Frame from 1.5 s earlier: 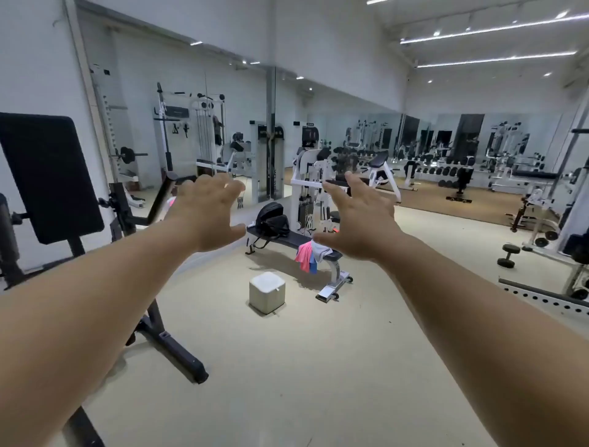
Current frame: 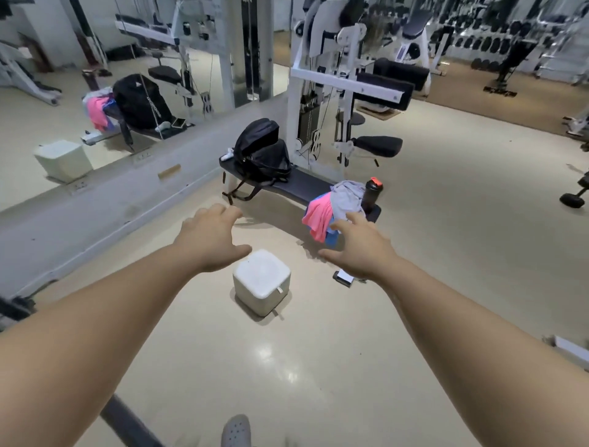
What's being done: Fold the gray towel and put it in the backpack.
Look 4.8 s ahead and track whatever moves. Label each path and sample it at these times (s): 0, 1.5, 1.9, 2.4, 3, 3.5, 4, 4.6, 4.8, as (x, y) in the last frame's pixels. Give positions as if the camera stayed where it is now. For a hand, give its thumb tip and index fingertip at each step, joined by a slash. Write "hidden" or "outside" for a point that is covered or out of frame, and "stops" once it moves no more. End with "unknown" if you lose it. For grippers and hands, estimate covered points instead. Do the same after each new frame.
gray towel: (347, 198) (347, 198) (347, 198) (350, 199) (349, 198) (347, 187) (321, 171) (320, 200) (322, 198)
left hand: (251, 246)/(240, 214) (301, 142)/(304, 141) (324, 166)/(322, 169) (329, 193)/(334, 196) (331, 191)/(329, 193) (332, 155)/(334, 156) (316, 143)/(315, 145) (314, 171)/(311, 173) (318, 163)/(317, 165)
right hand: (320, 252)/(331, 228) (317, 159)/(323, 162) (330, 179)/(333, 185) (327, 205)/(334, 203) (335, 205)/(335, 206) (351, 190)/(352, 190) (350, 162)/(349, 165) (351, 184)/(350, 187) (354, 178)/(353, 181)

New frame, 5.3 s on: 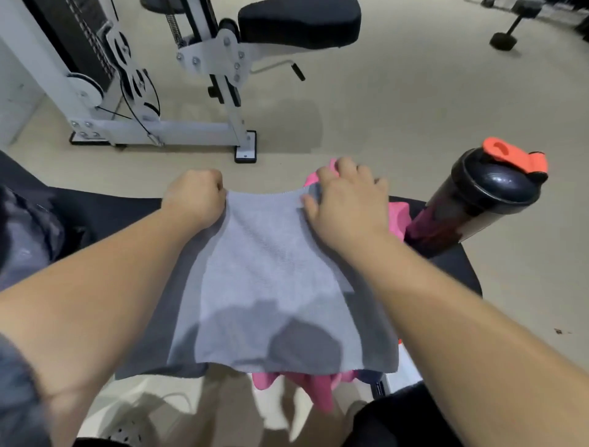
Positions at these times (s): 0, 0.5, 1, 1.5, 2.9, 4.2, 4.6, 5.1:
gray towel: (271, 281) (273, 283) (266, 295) (263, 298) (264, 287) (174, 313) (175, 309) (270, 286)
left hand: (218, 186)/(214, 193) (204, 278)/(183, 255) (135, 300)/(140, 303) (155, 289)/(135, 299) (147, 265)/(136, 276) (19, 330)/(8, 341) (18, 310)/(2, 315) (251, 333)/(249, 321)
right hand: (311, 194)/(324, 179) (284, 260)/(307, 212) (273, 281)/(285, 237) (257, 289)/(277, 253) (121, 233)/(167, 238) (126, 191)/(127, 173) (112, 189)/(100, 149) (272, 202)/(266, 203)

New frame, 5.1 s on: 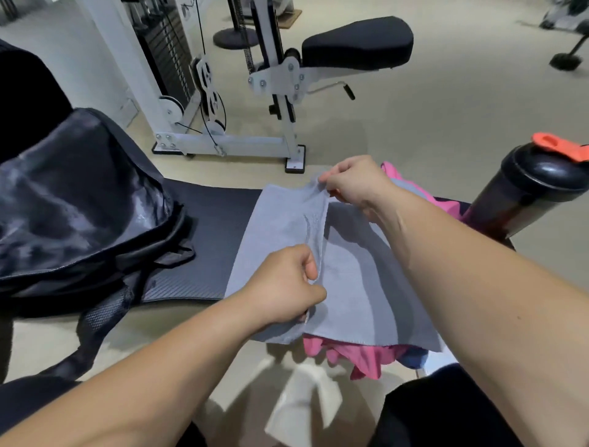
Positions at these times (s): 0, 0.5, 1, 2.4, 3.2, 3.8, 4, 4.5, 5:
gray towel: (327, 258) (355, 234) (353, 241) (312, 244) (270, 251) (274, 257) (271, 255) (276, 241) (285, 259)
left hand: (312, 290)/(311, 279) (382, 284)/(383, 273) (379, 268)/(379, 274) (193, 286)/(186, 282) (319, 305)/(298, 294) (302, 307)/(296, 299) (292, 306)/(287, 304) (311, 299)/(304, 295) (349, 317)/(353, 316)
right hand: (332, 187)/(326, 189) (391, 171)/(372, 160) (389, 206)/(391, 187) (199, 220)/(224, 196) (315, 247)/(331, 214) (304, 235)/(316, 226) (295, 230)/(312, 221) (322, 203)/(321, 195) (364, 227)/(360, 218)

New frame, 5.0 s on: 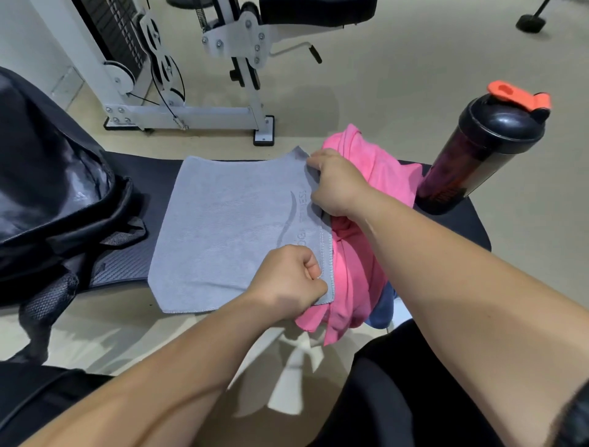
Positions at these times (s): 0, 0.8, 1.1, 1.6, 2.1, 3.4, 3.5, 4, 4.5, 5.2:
gray towel: (244, 230) (253, 231) (231, 233) (224, 242) (234, 241) (226, 211) (227, 212) (222, 215) (236, 229) (235, 229)
left hand: (312, 284)/(315, 282) (252, 230)/(236, 200) (223, 244)/(203, 207) (211, 230)/(197, 226) (168, 189)/(162, 184) (143, 217)/(143, 221) (142, 222)/(145, 227) (193, 197)/(185, 197) (226, 232)/(208, 197) (181, 225)/(180, 207)
right hand: (327, 193)/(321, 183) (266, 242)/(275, 200) (238, 246)/(251, 201) (236, 249)/(257, 223) (295, 178)/(292, 178) (304, 235)/(302, 228) (303, 240)/(302, 235) (245, 198)/(261, 191) (245, 230)/(257, 191) (227, 239)/(239, 200)

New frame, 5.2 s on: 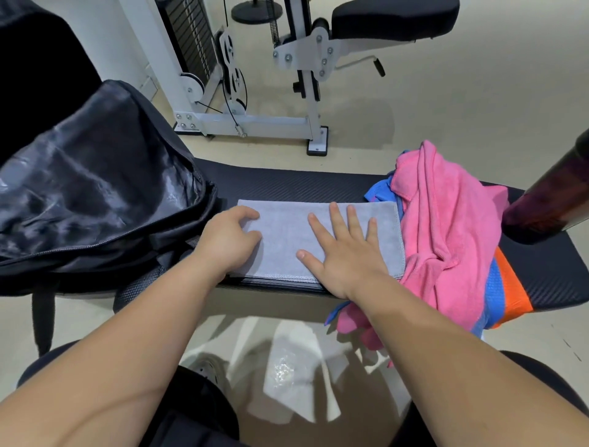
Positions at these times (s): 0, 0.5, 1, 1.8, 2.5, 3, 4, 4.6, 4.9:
gray towel: (308, 240) (306, 238) (274, 228) (320, 232) (320, 232) (303, 238) (300, 258) (312, 221) (308, 226)
left hand: (258, 231)/(257, 214) (263, 233)/(262, 206) (241, 207)/(240, 161) (320, 225)/(334, 200) (346, 268)/(315, 200) (293, 237)/(271, 202) (288, 254)/(278, 229) (311, 244)/(296, 201) (305, 284)/(293, 214)
right hand: (301, 249)/(313, 212) (302, 249)/(314, 212) (274, 207)/(282, 194) (341, 232)/(332, 245) (342, 247)/(338, 209) (307, 253)/(316, 213) (324, 256)/(329, 231) (315, 243)/(329, 197) (312, 282)/(330, 221)

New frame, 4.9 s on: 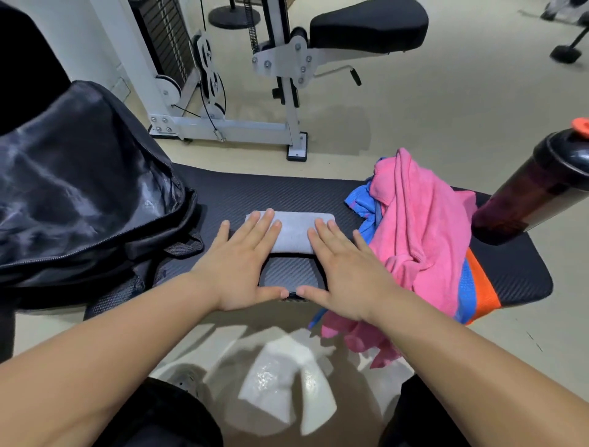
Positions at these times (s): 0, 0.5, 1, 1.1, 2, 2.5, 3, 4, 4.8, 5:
gray towel: (291, 231) (303, 233) (293, 241) (292, 248) outside outside outside (173, 197) hidden hidden
black backpack: (81, 180) (81, 180) (81, 180) (81, 180) (81, 180) outside (35, 159) (86, 157) (64, 158) (69, 166)
left hand: (289, 290)/(275, 219) (298, 213)/(302, 186) (286, 246)/(279, 210) (286, 260)/(291, 222) outside outside outside (167, 208)/(178, 177) (178, 142)/(184, 115) (192, 215)/(212, 172)
right hand: (296, 287)/(312, 226) (298, 272)/(311, 226) (307, 240)/(310, 207) (305, 240)/(310, 207) (72, 165)/(62, 118) (114, 186)/(111, 166) (185, 206)/(187, 193) (211, 247)/(207, 220) (185, 239)/(202, 153) (179, 252)/(217, 146)

